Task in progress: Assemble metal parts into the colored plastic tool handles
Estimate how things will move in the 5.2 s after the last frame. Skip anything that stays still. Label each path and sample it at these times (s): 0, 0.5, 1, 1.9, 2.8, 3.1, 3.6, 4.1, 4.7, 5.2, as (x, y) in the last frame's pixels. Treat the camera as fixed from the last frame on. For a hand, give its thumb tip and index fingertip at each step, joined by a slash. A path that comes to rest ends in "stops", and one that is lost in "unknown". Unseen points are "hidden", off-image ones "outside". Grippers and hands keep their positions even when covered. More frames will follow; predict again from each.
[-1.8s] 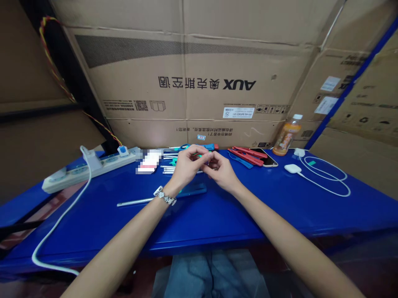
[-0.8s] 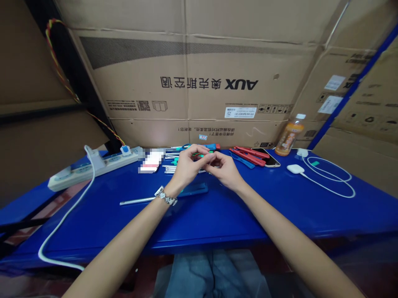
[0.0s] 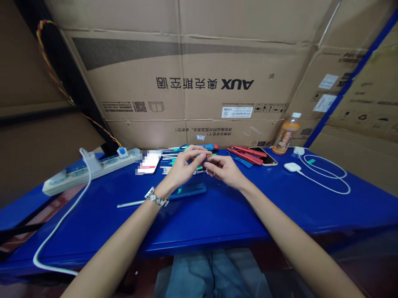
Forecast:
blue plastic handle with metal tube: (185, 191) (185, 191) (185, 191) (194, 189) (193, 190) (193, 190) (194, 189) (185, 193) (189, 173) (196, 148)
small clear-handled screwdriver: hidden hidden hidden (204, 162) (201, 168) (202, 170) (205, 171) (204, 168) (207, 189) (207, 189)
left hand: (208, 155)/(211, 156) (208, 156)/(210, 157) (208, 156)/(211, 158) (200, 187)/(199, 183) (202, 191)/(201, 187) (202, 192)/(201, 187) (202, 191)/(201, 187) (184, 200)/(185, 189) (185, 177)/(190, 168) (185, 150)/(192, 145)
right hand: (203, 165)/(203, 167) (202, 164)/(202, 167) (202, 165)/(202, 168) (197, 165)/(208, 161) (201, 159)/(199, 158) (198, 159)/(209, 159) (199, 158)/(212, 159) (201, 162)/(200, 160) (204, 179)/(205, 172) (207, 153)/(205, 147)

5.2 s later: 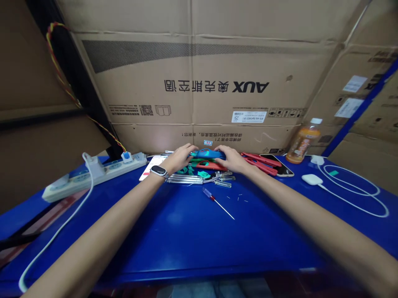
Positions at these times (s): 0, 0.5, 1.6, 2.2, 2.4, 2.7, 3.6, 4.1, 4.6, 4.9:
red plastic handle half: hidden hidden hidden (252, 159) (252, 160) (252, 161) (195, 197) (193, 205) (189, 205) (189, 188)
red plastic handle half: hidden hidden hidden (250, 155) (251, 156) (251, 157) (195, 192) (194, 193) (190, 176) (192, 175)
left hand: (192, 156)/(200, 150) (192, 150)/(196, 150) (201, 174)/(205, 175) (235, 162)/(239, 162) (240, 159)/(245, 157) (241, 159)/(245, 157) (192, 203)/(189, 194) (192, 196)/(191, 197) (178, 173)/(165, 187) (172, 171)/(157, 186)
right hand: (216, 159)/(213, 153) (216, 150)/(214, 147) (200, 216)/(201, 195) (256, 169)/(257, 164) (257, 169)/(258, 163) (256, 167)/(254, 161) (198, 201)/(195, 194) (202, 197)/(198, 192) (197, 212)/(199, 203) (205, 195)/(206, 192)

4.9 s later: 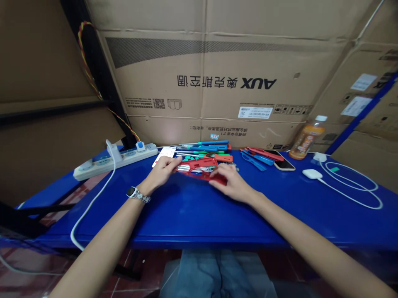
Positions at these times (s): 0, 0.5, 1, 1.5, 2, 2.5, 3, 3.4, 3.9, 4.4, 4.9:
red plastic handle half: (198, 175) (207, 193) stops
red plastic handle half: (200, 163) (214, 159) stops
left hand: (184, 158)/(170, 171) (191, 184)/(186, 188) (201, 171)/(201, 171) (199, 171)/(200, 168) (195, 168)/(198, 169) (199, 164)/(201, 161) (197, 163)/(202, 160) (199, 163)/(205, 158) (200, 162)/(206, 157) (205, 166)/(209, 162) (206, 167)/(210, 165)
right hand: (212, 181)/(212, 179) (216, 163)/(218, 163) (215, 169)/(214, 168) (220, 160)/(221, 164) (221, 174)/(218, 174) (219, 169)/(221, 171) (218, 173)/(218, 174) (211, 166)/(211, 162) (214, 160)/(209, 159) (211, 164)/(211, 165) (210, 168)/(212, 171)

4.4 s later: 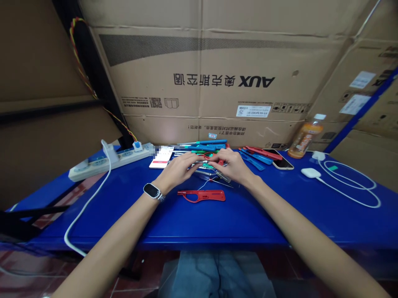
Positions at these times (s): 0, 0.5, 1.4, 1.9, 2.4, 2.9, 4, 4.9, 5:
metal tube with wires and clear tank: (204, 164) (206, 168) (205, 166) (210, 167) (205, 163) (202, 153) stops
left hand: (202, 166)/(206, 162) (203, 167)/(207, 165) (200, 168)/(202, 171) (203, 166)/(211, 163) (199, 159)/(203, 156) (199, 153)/(201, 150) (197, 156)/(199, 153) (203, 152)/(202, 150) (202, 151)/(201, 150)
right hand: (209, 164)/(209, 165) (207, 168)/(209, 171) (207, 169)/(209, 172) (209, 167)/(209, 166) (217, 175)/(216, 171) (220, 154)/(217, 151) (216, 162)/(215, 159) (205, 173)/(213, 169) (203, 171)/(209, 171)

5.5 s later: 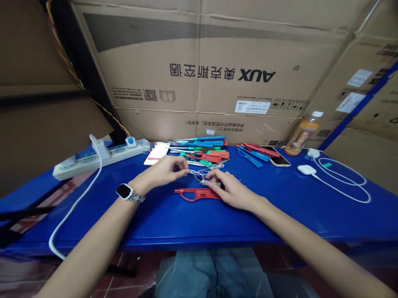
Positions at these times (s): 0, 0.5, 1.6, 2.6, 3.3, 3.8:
metal tube with wires and clear tank: (193, 174) (191, 181) (203, 188) stops
left hand: (189, 172)/(187, 174) (188, 183)/(184, 184) (202, 191)/(201, 193) (198, 191)/(201, 192) (199, 192)/(204, 192) (201, 196)/(203, 200)
right hand: (209, 184)/(206, 182) (211, 191)/(210, 192) (212, 191)/(211, 193) stops

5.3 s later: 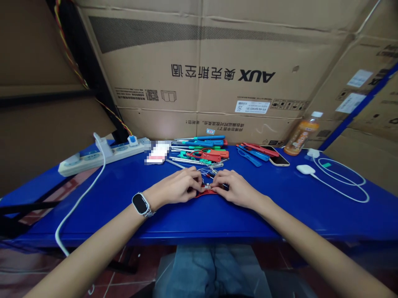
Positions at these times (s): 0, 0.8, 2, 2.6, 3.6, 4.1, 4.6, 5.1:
metal tube with wires and clear tank: (206, 186) (187, 182) (199, 183) (203, 182) (163, 196) (163, 194) (159, 208) (164, 209)
left hand: (195, 191)/(202, 197) (182, 187)/(187, 182) (196, 185)/(203, 181) (199, 185)/(200, 184) (198, 185)/(197, 185) (198, 175)/(197, 181) (197, 177)/(198, 182) (195, 176)/(196, 178)
right hand: (213, 188)/(213, 191) (204, 183)/(206, 185) (208, 189)/(203, 186) (206, 188)/(205, 187) stops

